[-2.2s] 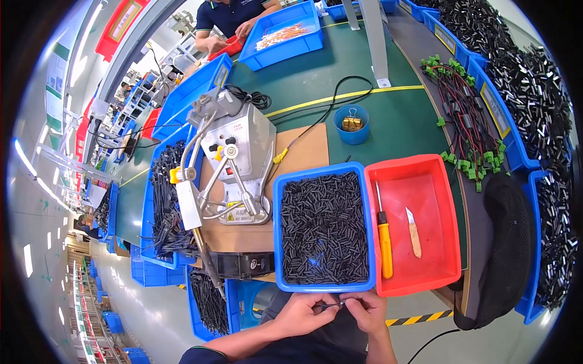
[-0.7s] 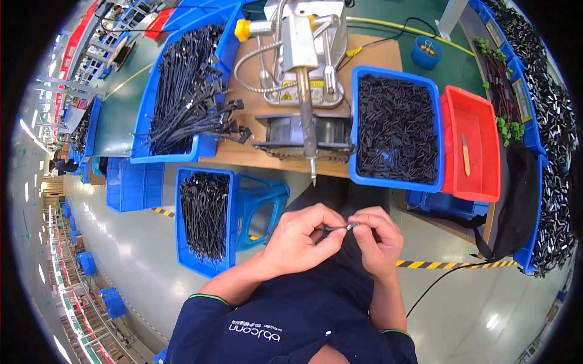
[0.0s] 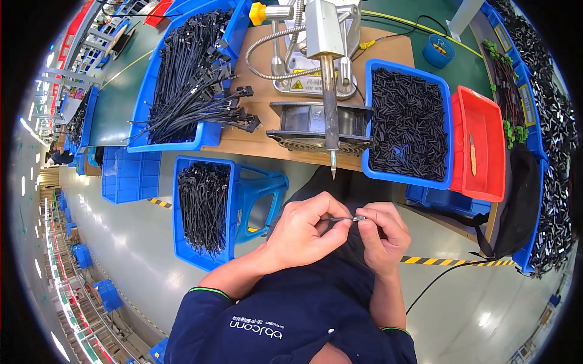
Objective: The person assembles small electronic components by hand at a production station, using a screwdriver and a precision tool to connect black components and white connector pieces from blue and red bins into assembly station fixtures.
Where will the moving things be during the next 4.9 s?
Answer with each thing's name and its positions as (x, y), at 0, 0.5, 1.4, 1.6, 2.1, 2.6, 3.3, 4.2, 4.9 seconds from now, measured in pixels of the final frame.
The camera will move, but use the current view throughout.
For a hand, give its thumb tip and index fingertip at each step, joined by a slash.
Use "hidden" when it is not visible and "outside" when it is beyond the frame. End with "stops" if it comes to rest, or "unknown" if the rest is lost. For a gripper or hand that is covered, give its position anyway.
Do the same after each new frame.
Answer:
black cable with small connector: (344, 219) (337, 213) (329, 199) (327, 195) (328, 180) (328, 175) (327, 175) (328, 181) (351, 204)
thin solder wire: hidden hidden (347, 205) (345, 201) (348, 188) (347, 184) (346, 182) (344, 194) (375, 195)
left hand: (342, 225)/(337, 219) (334, 220)/(332, 215) (324, 207)/(321, 201) (322, 203)/(319, 196) (323, 189)/(318, 182) (321, 185)/(317, 177) (322, 185)/(316, 177) (325, 192)/(318, 183) (339, 211)/(336, 207)
right hand: (354, 221)/(358, 209) (373, 218)/(373, 201) (346, 216)/(355, 217) (344, 212)/(353, 213) (348, 199)/(357, 200) (347, 196)/(357, 196) (346, 193)/(354, 194) (345, 205)/(352, 204) (363, 210)/(364, 204)

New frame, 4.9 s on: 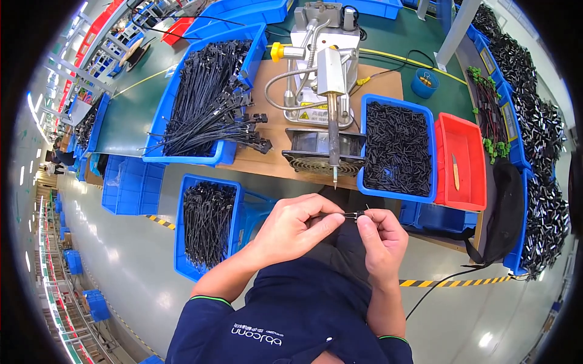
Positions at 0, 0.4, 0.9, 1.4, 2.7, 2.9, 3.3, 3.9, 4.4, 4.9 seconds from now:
black cable with small connector: (347, 215) (295, 216) hidden hidden hidden hidden hidden hidden hidden hidden
thin solder wire: (367, 207) (345, 212) (307, 219) (294, 229) hidden hidden hidden (345, 207) hidden hidden
left hand: (337, 220)/(335, 218) (290, 222)/(287, 222) (227, 210)/(227, 204) (243, 196)/(241, 197) (169, 86)/(168, 71) (170, 86)/(170, 75) (172, 64)/(177, 61) (181, 156)/(186, 146) (317, 235)/(325, 214) (315, 232)/(316, 236)
right hand: (357, 220)/(358, 215) (343, 221)/(337, 223) (308, 227)/(305, 230) (296, 237)/(294, 236) (347, 214)/(349, 204) (345, 214)/(347, 207) (347, 212)/(347, 213) (345, 212)/(345, 208) (316, 246)/(317, 233) (334, 232)/(333, 224)

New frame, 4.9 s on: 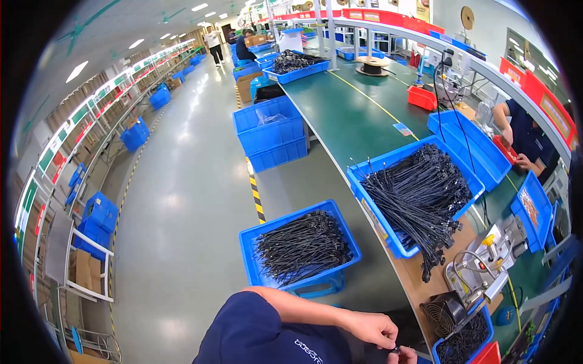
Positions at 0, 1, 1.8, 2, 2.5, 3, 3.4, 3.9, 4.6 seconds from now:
black cable with small connector: (394, 349) (395, 358) (413, 363) outside (410, 363) (407, 363) (407, 361) (412, 360) (411, 355)
thin solder wire: hidden (449, 360) hidden hidden hidden outside hidden hidden hidden
left hand: (391, 347)/(383, 348) (391, 355)/(389, 353) (407, 361)/(406, 359) (409, 362)/(407, 359) (407, 361)/(406, 358) (401, 362)/(399, 360) (403, 357)/(401, 355) (405, 355)/(407, 355) (409, 358)/(413, 353)
right hand: (391, 354)/(396, 350) (450, 354)/(455, 352) outside/(423, 362) outside/(423, 363) outside/(415, 363) outside outside outside/(419, 363) (409, 363)/(417, 361)

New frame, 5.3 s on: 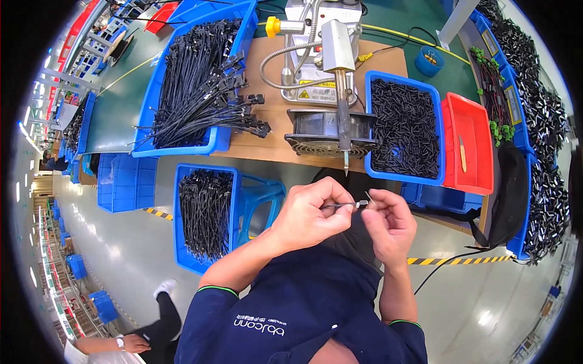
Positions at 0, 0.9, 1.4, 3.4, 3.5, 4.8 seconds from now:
black cable with small connector: (347, 205) (335, 192) (336, 182) (334, 179) (333, 181) hidden
thin solder wire: (369, 196) (350, 197) (353, 187) (350, 188) (350, 188) hidden
left hand: (346, 209)/(340, 204) (334, 198)/(330, 189) (332, 187)/(328, 178) (332, 187)/(324, 178) (331, 189)/(323, 180) (202, 192)/(200, 193)
right hand: (359, 213)/(364, 199) (351, 205)/(356, 202) (353, 196)/(359, 193) (352, 197)/(358, 194) (352, 199)/(359, 195) (349, 184)/(352, 188)

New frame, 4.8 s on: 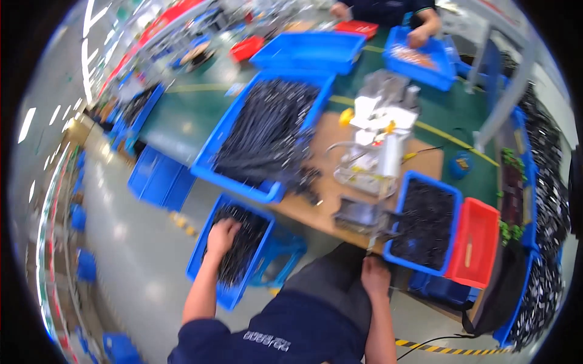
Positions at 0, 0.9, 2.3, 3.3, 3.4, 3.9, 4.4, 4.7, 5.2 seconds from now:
black cable with small connector: hidden hidden (323, 274) (347, 284) (346, 284) (347, 284) (346, 279) (348, 281) (365, 281)
thin solder wire: hidden hidden (355, 265) hidden hidden hidden (415, 231) hidden hidden
left hand: (237, 228)/(234, 228) (264, 142)/(264, 138) (303, 281)/(304, 280) (337, 289)/(340, 284) (337, 289)/(339, 284) (337, 287)/(340, 284) (337, 285)/(341, 279) (338, 286)/(343, 281) (357, 288)/(361, 282)
right hand: (364, 261)/(367, 265) (366, 259)/(370, 265) (349, 273)/(342, 269) (414, 243)/(422, 239) (413, 239)/(421, 235) (419, 234)/(422, 236) (422, 234)/(424, 235) (425, 235)/(428, 237) (369, 280)/(369, 276)

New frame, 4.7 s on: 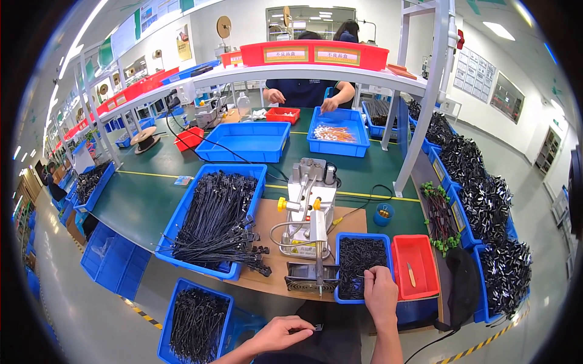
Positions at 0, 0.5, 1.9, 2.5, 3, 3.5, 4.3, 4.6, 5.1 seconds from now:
black cable with small connector: (314, 328) (328, 322) (334, 320) (333, 322) (331, 321) (323, 326) (334, 331) (336, 327) (335, 325)
thin solder wire: hidden hidden (345, 307) (343, 310) (334, 315) (339, 321) (348, 330) (348, 326) (341, 323)
left hand: (308, 333)/(310, 329) (324, 329)/(326, 325) (328, 324)/(328, 321) (327, 326)/(328, 322) (326, 326)/(326, 322) (319, 329)/(317, 328) (325, 331)/(323, 333) (328, 329)/(326, 330) (329, 327)/(327, 320)
right hand: (368, 274)/(371, 275) (332, 320)/(331, 318) (340, 318)/(339, 314) (337, 321)/(336, 319) (332, 323)/(333, 321) (359, 314)/(361, 316) (339, 336)/(343, 325) (337, 332)/(342, 323) (335, 331)/(339, 324)

